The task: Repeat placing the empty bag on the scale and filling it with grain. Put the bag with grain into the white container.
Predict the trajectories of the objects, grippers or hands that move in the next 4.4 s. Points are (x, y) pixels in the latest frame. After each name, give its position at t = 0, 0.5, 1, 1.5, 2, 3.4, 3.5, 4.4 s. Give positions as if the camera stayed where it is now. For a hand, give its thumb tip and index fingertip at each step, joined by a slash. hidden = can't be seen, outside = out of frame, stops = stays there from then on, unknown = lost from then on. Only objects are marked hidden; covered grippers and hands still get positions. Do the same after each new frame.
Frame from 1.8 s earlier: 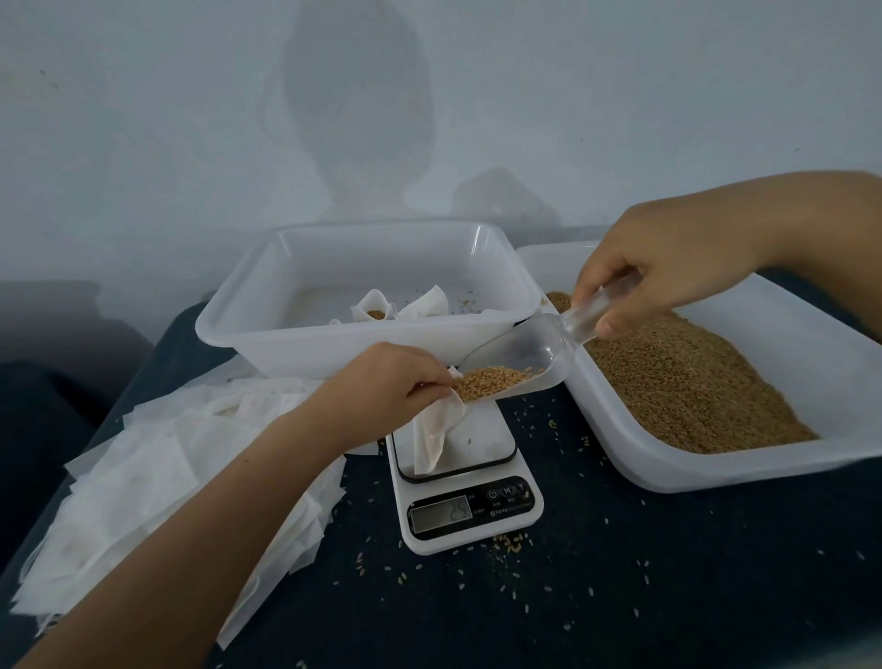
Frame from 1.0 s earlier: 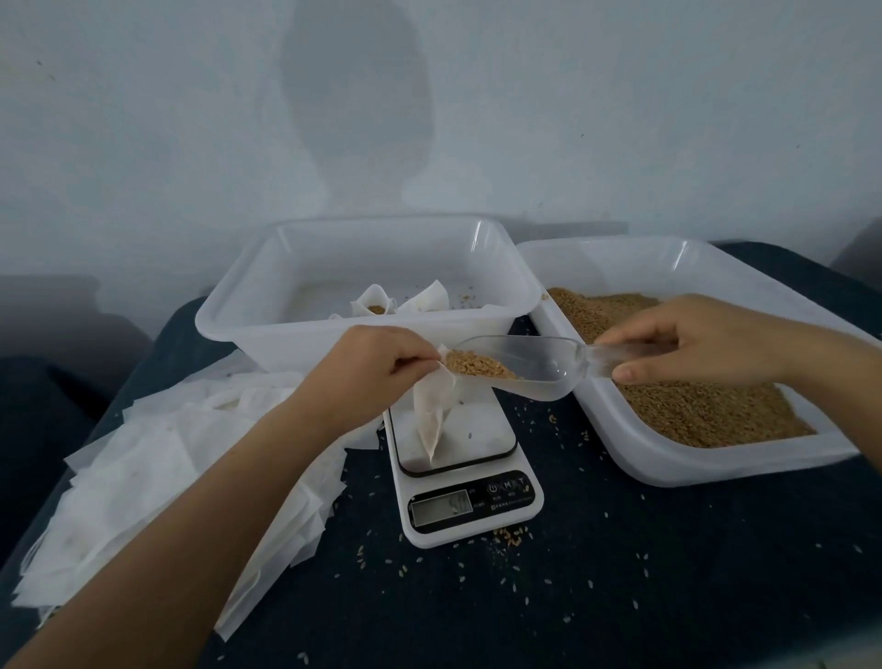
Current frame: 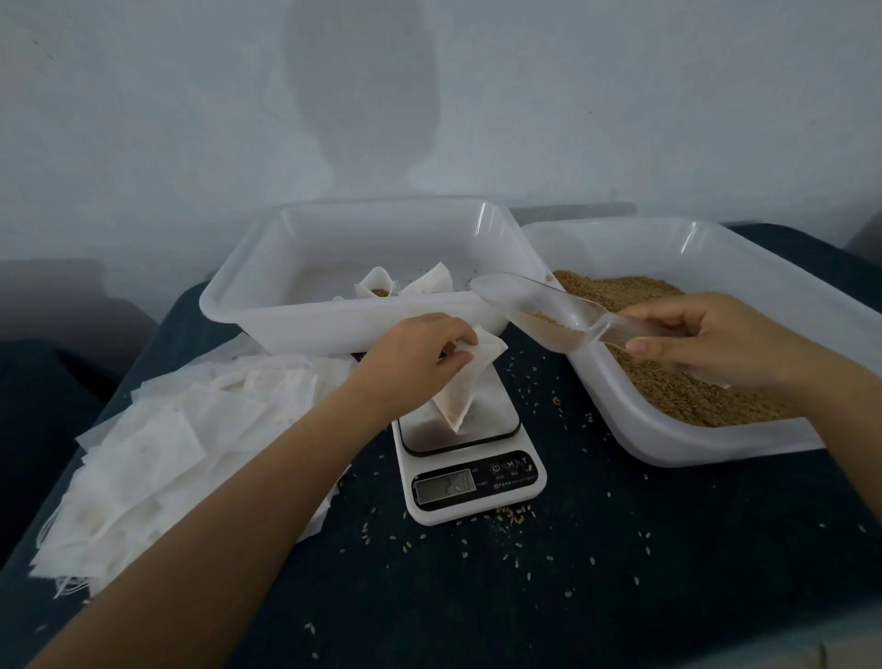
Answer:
clear plastic scoop: (562, 317) (566, 323) (569, 324) (568, 328) (602, 313) (633, 356) stops
small white drawstring bag: (464, 379) (470, 383) (481, 385) (481, 385) (480, 392) (369, 256) (345, 247) (317, 305)
left hand: (469, 353)/(474, 343) (477, 355)/(488, 332) (477, 353)/(486, 320) (479, 354)/(487, 325) (507, 337)/(532, 321) (377, 190)/(358, 201) (352, 178)/(333, 185) (275, 371)/(281, 352)
right hand: (635, 347)/(602, 316) (640, 359)/(607, 326) (643, 359)/(613, 321) (641, 359)/(609, 328) (663, 345)/(637, 316) (366, 230)/(378, 215) (354, 219)/(368, 203) (318, 305)/(311, 308)

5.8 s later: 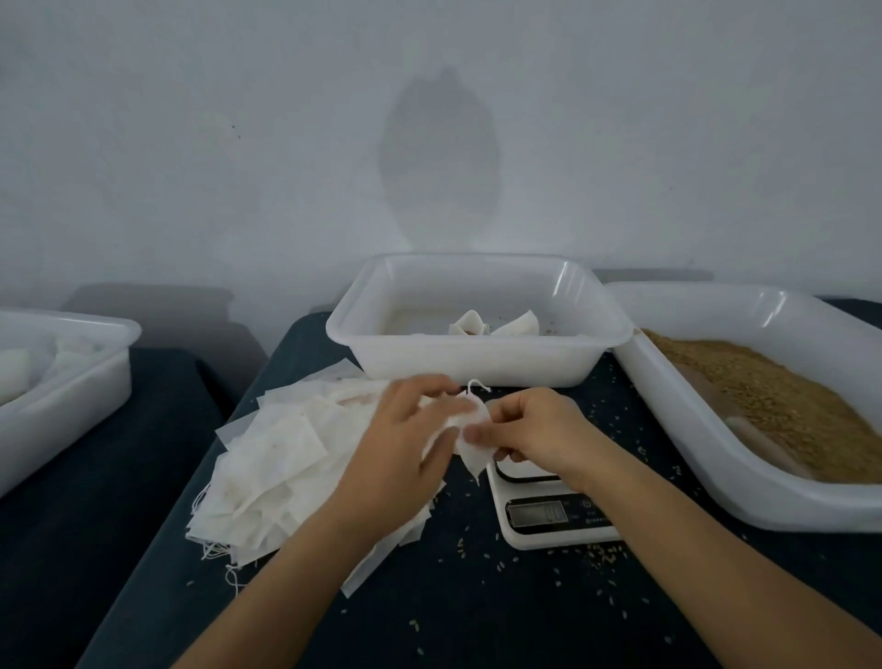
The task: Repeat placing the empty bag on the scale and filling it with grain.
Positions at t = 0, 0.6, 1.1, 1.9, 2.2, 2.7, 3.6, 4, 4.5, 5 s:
clear plastic scoop: (726, 414) (726, 414) (726, 414) (712, 377) (689, 365) (716, 349) (694, 339) (693, 315) (637, 388) (642, 400)
small white drawstring bag: (471, 433) (503, 433) (533, 434) (581, 432) (563, 421) (549, 413) (553, 408) (525, 399) (524, 408) (523, 418)
left hand: (453, 424)/(469, 400) (490, 443)/(487, 438) (525, 409)/(528, 404) (567, 408)/(569, 407) (547, 405)/(550, 404) (532, 389)/(538, 391) (539, 385)/(547, 383) (520, 375)/(526, 379) (533, 390)/(532, 391) (546, 392)/(550, 392)
right hand: (457, 431)/(473, 443) (509, 419)/(504, 417) (724, 384)/(750, 399) (738, 364)/(761, 382) (715, 365)/(722, 370) (744, 352)/(753, 348) (717, 345)/(728, 347) (751, 340)/(740, 315) (721, 403)/(682, 371) (723, 402)/(693, 385)

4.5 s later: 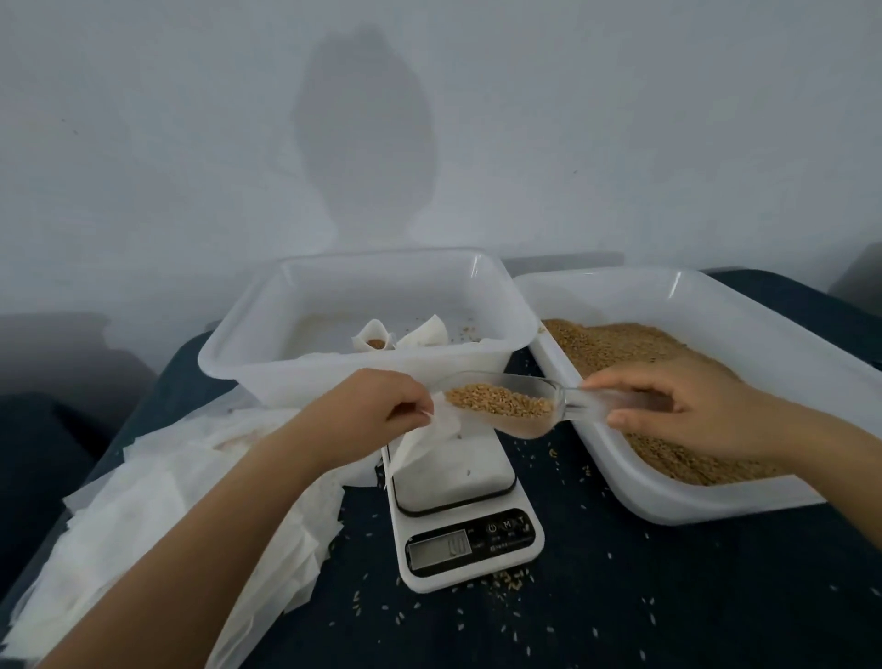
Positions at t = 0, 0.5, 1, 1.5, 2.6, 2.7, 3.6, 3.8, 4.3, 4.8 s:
clear plastic scoop: (531, 406) (540, 415) (544, 406) (534, 399) (523, 394) (524, 395) (536, 400) (545, 379) stops
small white drawstring bag: (422, 435) (420, 447) (424, 453) (416, 455) (417, 460) (417, 462) (424, 436) (436, 438) (468, 458) (467, 458)
left hand: (429, 414)/(430, 414) (442, 416)/(448, 414) (450, 418)/(457, 414) (443, 420)/(452, 415) (442, 424)/(453, 415) (441, 424)/(452, 416) (419, 397)/(426, 395) (439, 403)/(445, 402) (460, 436)/(472, 410) (447, 444)/(459, 416)
right hand: (609, 419)/(570, 386) (615, 413)/(584, 399) (618, 392)/(580, 379) (600, 379)/(564, 366) (587, 363)/(555, 353) (590, 362)/(557, 352) (623, 415)/(588, 379) (632, 412)/(604, 375) (631, 422)/(610, 379) (626, 420)/(603, 382)

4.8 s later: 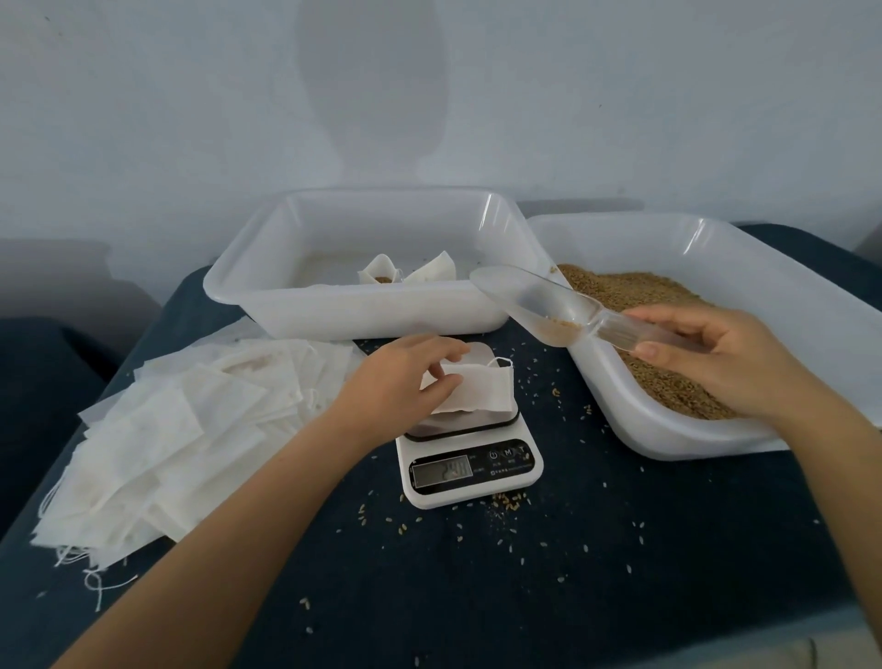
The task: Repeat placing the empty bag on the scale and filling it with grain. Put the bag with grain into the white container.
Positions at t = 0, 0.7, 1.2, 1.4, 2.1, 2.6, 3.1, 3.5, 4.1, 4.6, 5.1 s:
clear plastic scoop: (562, 312) (563, 314) (622, 262) (656, 298) (627, 343) stops
small white drawstring bag: (473, 389) (473, 389) (483, 392) (492, 394) (436, 281) (338, 206) (306, 287) (314, 280) stops
small white drawstring bag: hidden hidden hidden hidden hidden hidden hidden hidden (286, 346) (263, 381) (392, 412)
left hand: (455, 375)/(468, 349) (459, 378)/(470, 356) (500, 409)/(500, 366) (513, 411)/(508, 379) (426, 241)/(435, 248) (276, 196)/(269, 173) (299, 409)/(292, 370) (291, 346)/(290, 356) (224, 295)/(250, 310) (221, 345)/(256, 345) (407, 408)/(395, 366)
right hand: (638, 353)/(618, 315) (640, 358)/(619, 313) (670, 301)/(673, 264) (672, 313)/(688, 300) (545, 225)/(545, 213) (337, 184)/(347, 184) (311, 283)/(311, 285) (291, 306)/(288, 299) (326, 345)/(327, 356) (291, 368)/(295, 381) (363, 384)/(373, 403)

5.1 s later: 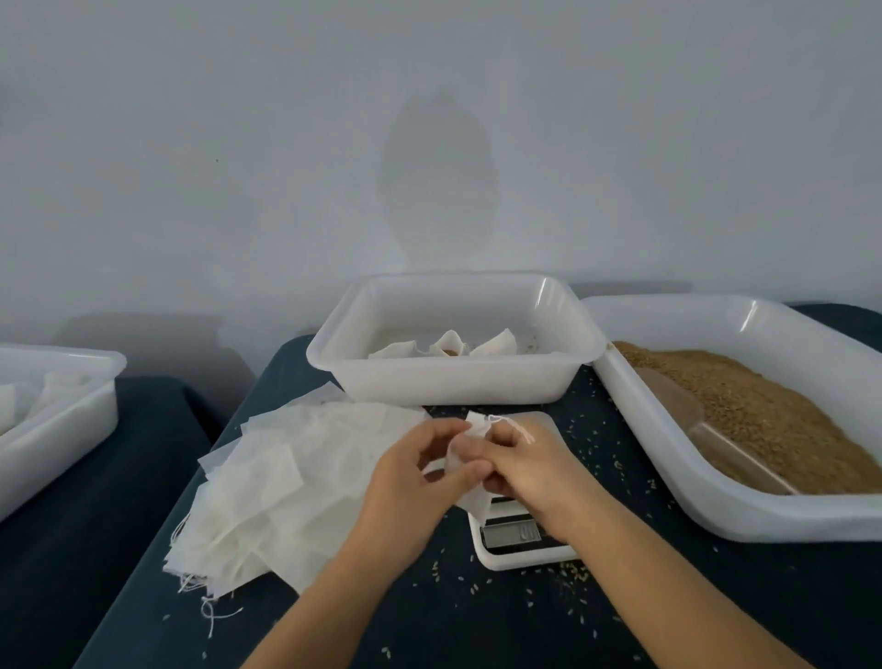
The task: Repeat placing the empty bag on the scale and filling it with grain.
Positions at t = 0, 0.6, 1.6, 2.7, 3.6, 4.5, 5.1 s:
clear plastic scoop: (688, 418) (688, 418) (688, 418) (688, 418) (689, 418) (653, 376) (655, 361)
small white drawstring bag: (471, 466) (523, 479) (522, 486) (515, 494) (526, 449) (521, 448) (521, 444)
left hand: (484, 463)/(475, 425) (509, 481)/(536, 483) (518, 525)/(507, 505) (518, 492)/(511, 491) (517, 432)/(523, 426) stops
right hand: (447, 440)/(453, 458) (518, 464)/(525, 478) (532, 461)/(543, 455) (514, 473)/(517, 464) (719, 457)/(747, 463) (664, 363)/(688, 388) (672, 370)/(690, 387)

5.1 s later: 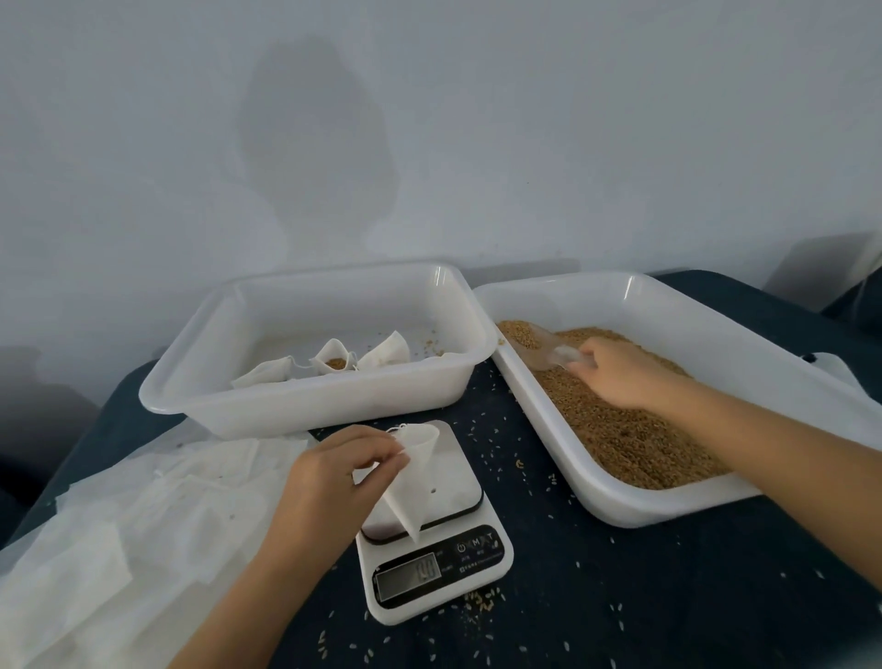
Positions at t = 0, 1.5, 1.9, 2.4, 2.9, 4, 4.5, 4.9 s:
clear plastic scoop: (547, 350) (492, 356) (462, 436) (465, 446) (457, 439) (447, 431) (447, 426) (447, 420)
small white drawstring bag: (408, 476) (363, 457) (346, 486) (353, 500) (355, 499) (364, 504) stops
left hand: (402, 461)/(407, 460) (351, 439)/(361, 433) (355, 457)/(360, 452) (379, 470)/(387, 462) (387, 468)/(397, 459) (389, 467)/(398, 456) stops
right hand: (562, 360)/(580, 374) (577, 380)/(551, 357) (544, 435)/(500, 417) (546, 431)/(511, 428) (543, 421)/(493, 403) (530, 406)/(480, 392) (518, 391)/(494, 372) (505, 385)/(484, 369)

